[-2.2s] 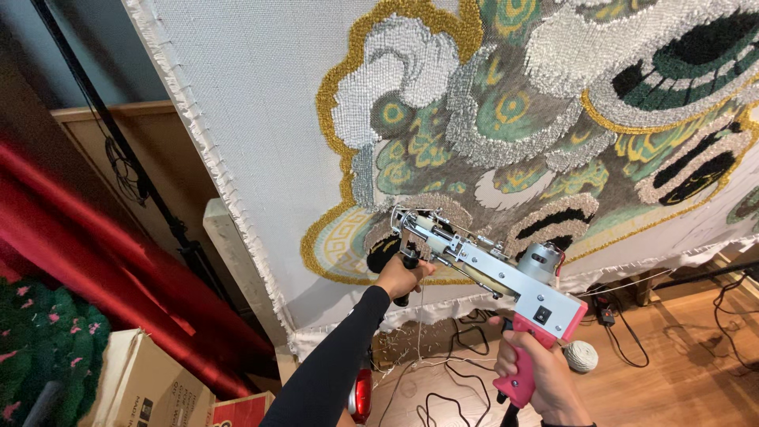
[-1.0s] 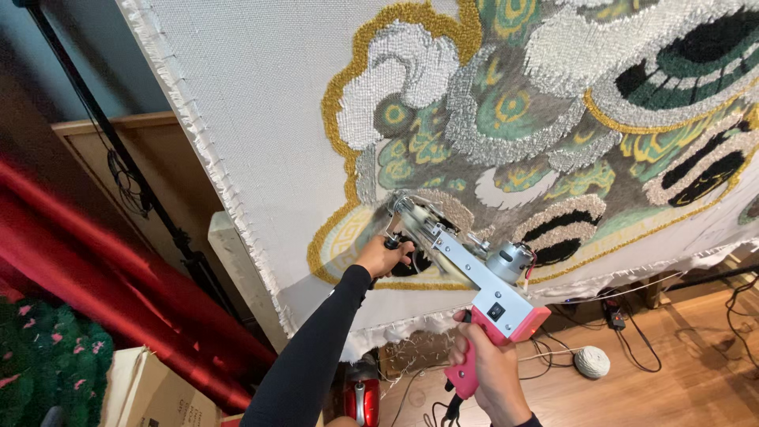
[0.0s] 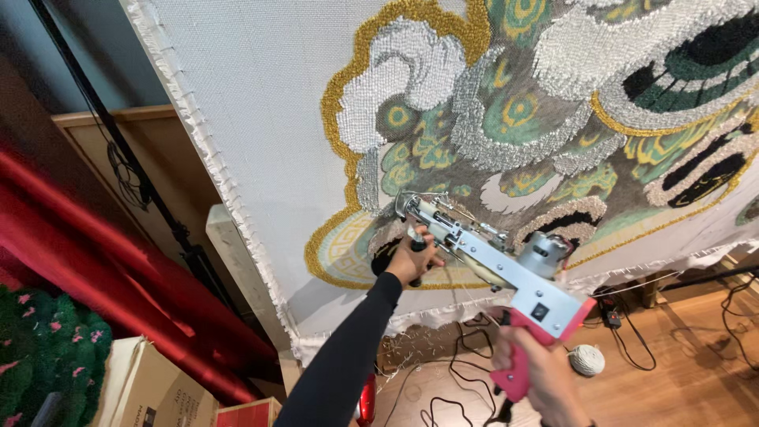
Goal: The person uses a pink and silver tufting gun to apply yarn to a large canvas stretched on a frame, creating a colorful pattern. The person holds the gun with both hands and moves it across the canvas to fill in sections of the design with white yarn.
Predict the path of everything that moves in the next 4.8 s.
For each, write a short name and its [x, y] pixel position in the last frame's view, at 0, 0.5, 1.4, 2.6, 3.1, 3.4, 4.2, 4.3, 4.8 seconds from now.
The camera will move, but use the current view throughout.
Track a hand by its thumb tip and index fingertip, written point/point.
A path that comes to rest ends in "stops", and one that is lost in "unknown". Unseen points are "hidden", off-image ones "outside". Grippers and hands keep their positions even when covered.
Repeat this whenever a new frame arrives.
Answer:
pink and silver tufting gun: [503, 270] [543, 279] [551, 285] [516, 274] [486, 268] [481, 271] [486, 264] stops
left hand: [435, 244]/[432, 236] [465, 259]/[456, 258] [465, 261]/[462, 265] [445, 260]/[444, 268] [425, 247]/[426, 251] [417, 243]/[416, 249] [417, 235]/[417, 243] stops
right hand: [506, 330]/[500, 323] [554, 346]/[533, 329] [560, 355]/[542, 335] [520, 332]/[503, 320] [482, 319]/[475, 309] [471, 320]/[466, 318] [473, 315]/[467, 309] [473, 314]/[467, 309] [479, 312]/[473, 305]

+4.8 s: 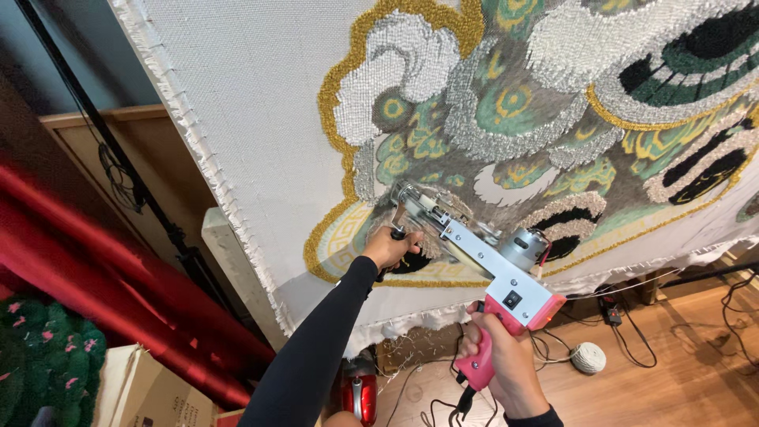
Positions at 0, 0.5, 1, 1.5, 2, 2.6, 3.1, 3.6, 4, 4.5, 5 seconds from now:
pink and silver tufting gun: [490, 262] [495, 261] [546, 272] [546, 280] [527, 277] [505, 268] [483, 267] [490, 264] [496, 259] [500, 256] [527, 259]
left hand: [420, 234]/[416, 243] [423, 235]/[418, 241] [460, 251]/[459, 248] [459, 263]/[462, 257] [447, 265]/[448, 272] [436, 254]/[433, 259] [421, 245]/[419, 249] [420, 242]/[418, 246] [422, 236]/[421, 241] [425, 232]/[423, 239] [442, 240]/[443, 229]
right hand: [477, 314]/[471, 307] [485, 318]/[474, 305] [559, 345]/[534, 328] [561, 352]/[537, 335] [537, 344]/[516, 329] [508, 328]/[493, 316] [478, 321]/[470, 315] [483, 318]/[473, 312] [488, 314]/[477, 305] [493, 312]/[483, 305] [528, 319]/[507, 306]

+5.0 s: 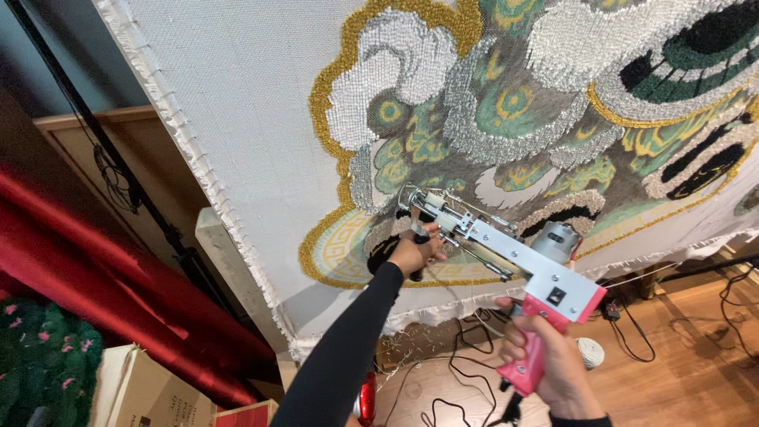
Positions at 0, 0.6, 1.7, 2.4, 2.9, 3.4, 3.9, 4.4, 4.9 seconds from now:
pink and silver tufting gun: [522, 259] [593, 271] [349, 273] [382, 341] [392, 310] [504, 267] [545, 266] [546, 278] [539, 272]
white yarn strand: [465, 306] [465, 306] [520, 366] [490, 283] [442, 374] stops
left hand: [438, 239]/[439, 229] [488, 253]/[490, 260] [288, 302]/[286, 308] [319, 347]/[316, 342] [328, 335]/[328, 341] [403, 291]/[411, 290] [446, 287]/[449, 292] [454, 279]/[448, 286] [445, 274]/[437, 286]
right hand: [521, 320]/[501, 306] [613, 341]/[583, 323] outside [590, 61]/[551, 63] [557, 311]/[520, 260] [546, 312]/[522, 321] [573, 309]/[560, 316] [567, 323]/[559, 328] [554, 317]/[548, 324]

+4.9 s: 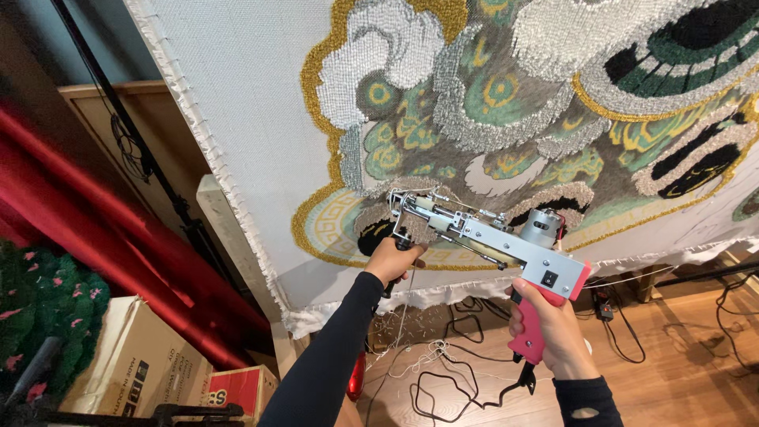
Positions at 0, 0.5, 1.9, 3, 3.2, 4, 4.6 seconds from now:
pink and silver tufting gun: [510, 246] [497, 241] [464, 238] [472, 235] [475, 236] [477, 233] [488, 236]
left hand: [424, 246]/[417, 258] [415, 238]/[408, 248] [393, 219]/[385, 230] [396, 218]/[385, 231] [399, 218]/[387, 230] [403, 212]/[392, 226] [410, 215]/[400, 229]
right hand: [518, 284]/[514, 293] [501, 277]/[494, 287] [448, 289]/[442, 280] [458, 284]/[450, 278] [461, 283]/[453, 279] [464, 283]/[459, 277] [474, 284]/[466, 278]

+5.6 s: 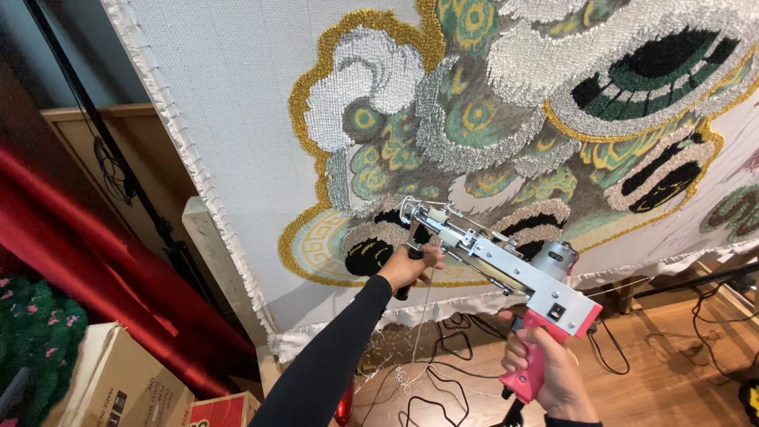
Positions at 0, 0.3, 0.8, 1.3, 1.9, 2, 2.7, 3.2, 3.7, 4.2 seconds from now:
pink and silver tufting gun: [519, 272] [502, 271] [489, 262] [453, 263] [456, 257] [457, 257] [465, 248] [476, 248] [518, 266] [543, 276]
left hand: [437, 256]/[436, 256] [423, 262]/[426, 263] [420, 249]/[418, 255] [402, 243]/[404, 247] [394, 235]/[387, 245] [394, 234]/[389, 243] [391, 231]/[384, 244] [398, 232]/[392, 242] [436, 247]/[436, 241] [435, 259]/[422, 235]
right hand: [524, 332]/[505, 320] [507, 327]/[492, 318] [493, 314]/[475, 305] [446, 311]/[442, 296] [443, 303]/[438, 299] [445, 300]/[438, 295] [450, 294]/[443, 290] [457, 296]/[452, 292] [517, 323]/[493, 309] [538, 339]/[517, 321]

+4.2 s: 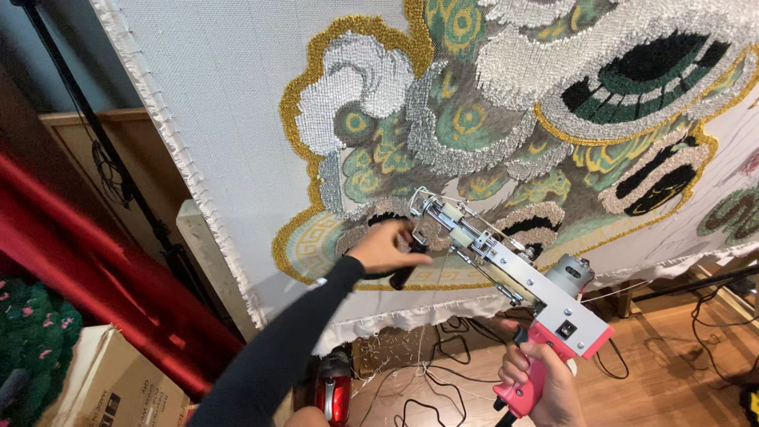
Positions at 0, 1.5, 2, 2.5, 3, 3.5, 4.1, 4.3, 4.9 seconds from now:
pink and silver tufting gun: [531, 281] [501, 287] [498, 288] [491, 289] [486, 290] [485, 287] [479, 281] stops
left hand: [424, 263]/[412, 239] [374, 214]/[369, 202] [367, 196]/[365, 197] [359, 210]/[361, 223] [416, 271]/[414, 261] [410, 265]/[410, 268] [406, 265]/[404, 272] [407, 266]/[401, 272] [403, 266]/[394, 272]
right hand: [525, 346]/[505, 327] [497, 349]/[480, 331] [496, 351]/[479, 334] [489, 350]/[472, 332] [483, 350]/[467, 331] [483, 346]/[468, 328] [479, 341]/[463, 326] stops

